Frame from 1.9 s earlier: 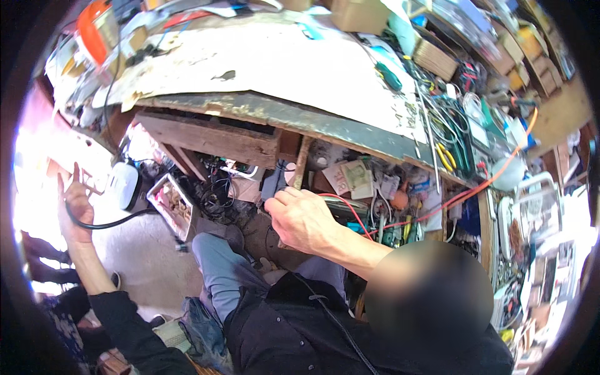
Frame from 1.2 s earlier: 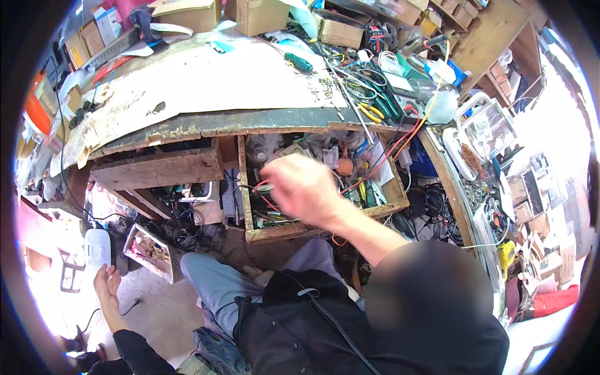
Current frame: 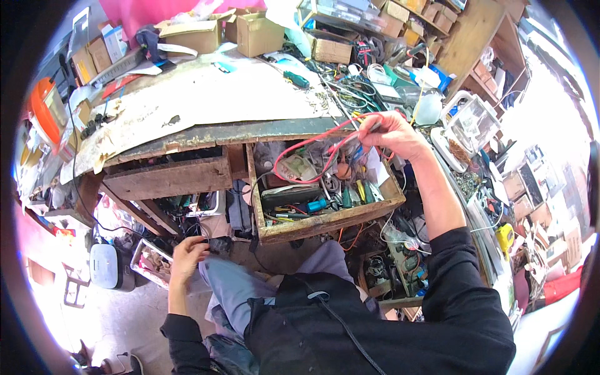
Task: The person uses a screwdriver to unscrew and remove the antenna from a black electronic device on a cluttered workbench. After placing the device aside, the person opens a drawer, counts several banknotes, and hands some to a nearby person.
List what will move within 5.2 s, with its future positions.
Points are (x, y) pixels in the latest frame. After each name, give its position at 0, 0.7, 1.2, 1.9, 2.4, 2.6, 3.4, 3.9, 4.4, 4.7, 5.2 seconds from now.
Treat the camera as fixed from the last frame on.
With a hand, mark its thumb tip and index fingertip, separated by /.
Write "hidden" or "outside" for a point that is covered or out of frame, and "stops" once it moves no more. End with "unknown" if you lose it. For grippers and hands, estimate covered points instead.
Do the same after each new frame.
red and black test leads: (323, 150) (409, 72) (349, 60) stops
long screwdriver with black and yellow handle: (328, 92) (328, 92) (328, 92) (328, 92) (328, 92) (328, 92) (328, 92) (328, 92) (345, 96) (352, 98) (346, 98)
left hand: (203, 245)/(203, 238) (209, 235)/(211, 227) (196, 249)/(198, 242) (198, 250)/(200, 243) (194, 251)/(195, 245) (194, 252)/(196, 245) (195, 253)/(197, 248) (189, 254)/(190, 247) (184, 255)/(184, 248) (188, 258)/(189, 251) (189, 260)/(190, 254)
right hand: (364, 141)/(362, 136) (421, 50)/(423, 47) (350, 103)/(351, 100) (333, 105)/(332, 101) (314, 110)/(320, 109) (320, 111)/(326, 108) (333, 164)/(333, 161) (327, 106)/(325, 104) (307, 88)/(305, 84) (335, 49)/(333, 46) (362, 40)/(359, 38)

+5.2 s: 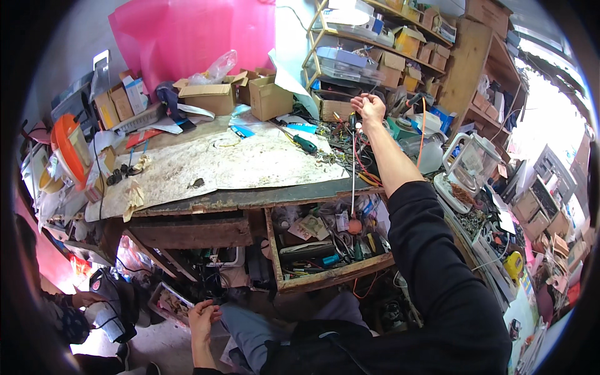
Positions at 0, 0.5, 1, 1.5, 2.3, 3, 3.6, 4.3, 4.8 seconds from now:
long screwdriver with black and yellow handle: (353, 157) (338, 160) (338, 160) (342, 138) (350, 158) (354, 156) (354, 156) (354, 156) hidden
green-handled screwdriver: (303, 143) (303, 143) (303, 143) (303, 143) (303, 143) (299, 141) (293, 139) (276, 153) (276, 153)
pile of small screws: (326, 162) (326, 162) (326, 162) (326, 162) (326, 162) hidden hidden (338, 148) (338, 151)
left hand: (210, 306)/(211, 300) (210, 307)/(211, 302) (210, 306)/(211, 300) (210, 306)/(211, 301) (218, 311)/(219, 306) (221, 305)/(223, 300) (214, 313)/(215, 308) (219, 317)/(219, 312) (220, 317)/(220, 312)
right hand: (365, 96)/(362, 95) (374, 83)/(372, 85) (340, 123)/(337, 110) (333, 121)/(337, 123) (355, 152)/(356, 153) (309, 147)/(305, 145) (293, 153)/(296, 149) (341, 149)/(341, 147) (342, 162)/(342, 161)

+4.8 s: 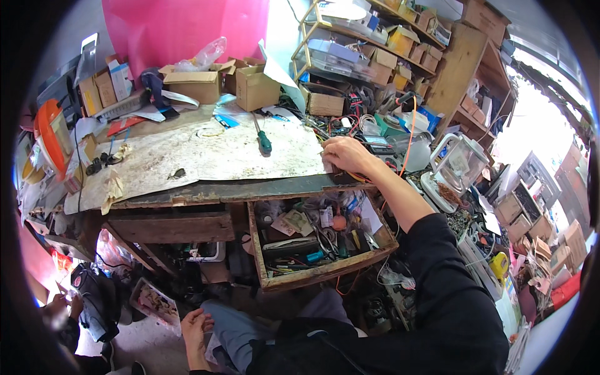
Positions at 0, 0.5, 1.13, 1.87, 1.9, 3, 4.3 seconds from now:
left hand: (202, 314)/(202, 309) (202, 317)/(203, 312) (199, 316)/(200, 312) (190, 315)/(189, 310) (188, 315)/(187, 309) (186, 317)/(185, 312) (99, 204)/(97, 197)
right hand: (328, 157)/(328, 155) (343, 160)/(343, 160) (343, 174)/(344, 169) (342, 165)/(343, 160) (347, 168)/(347, 163) (342, 152)/(341, 149) (229, 285)/(222, 283)

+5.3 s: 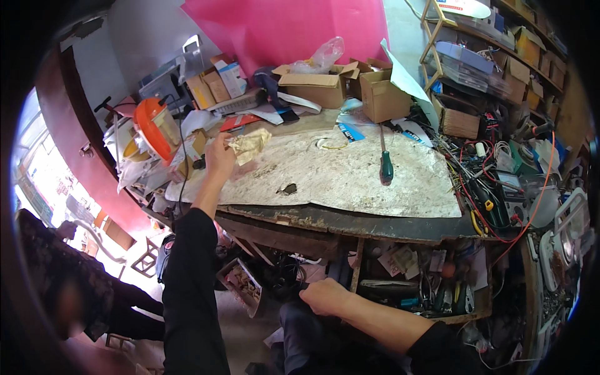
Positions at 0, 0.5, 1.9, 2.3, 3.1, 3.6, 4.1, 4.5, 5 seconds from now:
crumpled beige tissue: (248, 145) (287, 286) (260, 277) (250, 315) (247, 304) (245, 297) (251, 316) (258, 318) (248, 326)
left hand: (229, 148)/(231, 138) (277, 286)/(275, 273) (209, 317)/(256, 293) (228, 310)/(270, 293) (217, 296)/(246, 281) (245, 302)/(249, 285) (240, 302)/(254, 291) (252, 313)/(257, 299) (237, 305)/(249, 303)
right hand: (317, 304)/(314, 301) (285, 280)/(284, 257) (265, 265)/(260, 263) (262, 313)/(256, 302) (249, 322)/(243, 307) (247, 293)/(243, 281) (244, 320)/(241, 299) (256, 306)/(254, 291) (253, 324)/(250, 312)

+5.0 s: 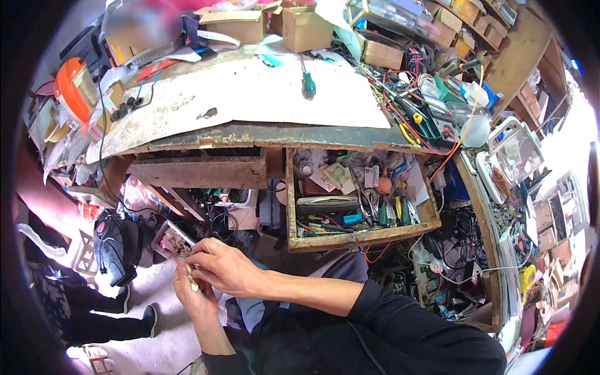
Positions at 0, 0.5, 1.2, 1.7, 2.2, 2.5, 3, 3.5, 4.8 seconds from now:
crumpled beige tissue: (192, 276) (201, 270) (213, 263) (208, 255) (211, 263) (200, 251) (212, 252) (205, 258) hidden
left hand: (177, 260)/(188, 255) (177, 267)/(191, 245) (208, 268)/(216, 254) (195, 266)/(201, 254) (203, 268)/(204, 260) (201, 261)/(203, 253) (217, 256)/(207, 238) (197, 251)/(205, 247) (172, 281)/(181, 270)
right hand: (198, 275)/(190, 261) (203, 284)/(190, 263) (229, 280)/(214, 271) (221, 260)/(212, 254) (219, 267)/(206, 254) (215, 262)/(198, 253) (219, 258)/(213, 254) (220, 267)/(211, 260) (86, 298)/(94, 304)

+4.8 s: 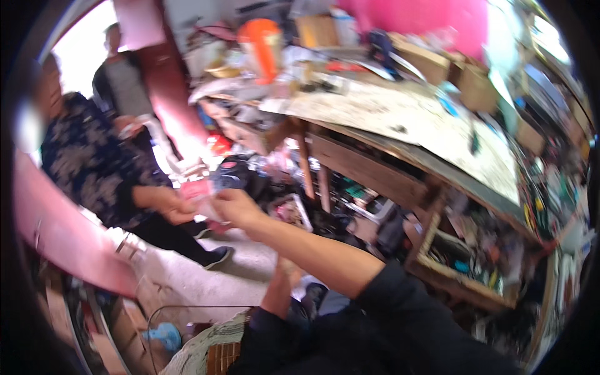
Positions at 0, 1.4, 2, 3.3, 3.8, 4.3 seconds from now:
pink 100-yuan banknote: (202, 199) (464, 248) (453, 275) (430, 272) stops
wooden tool drawer: (469, 253) (469, 253) (472, 264) (452, 287) stops
left hand: (293, 237)/(305, 234) (414, 222)/(416, 233) (422, 249)/(425, 250) (441, 228)/(449, 212) (440, 230)/(442, 218) (440, 232)/(436, 223)
right hand: (208, 199)/(208, 208) (458, 268)/(462, 261) (448, 283)/(452, 284) (452, 211)/(454, 197) (448, 216)/(453, 204) (454, 222)/(459, 211)

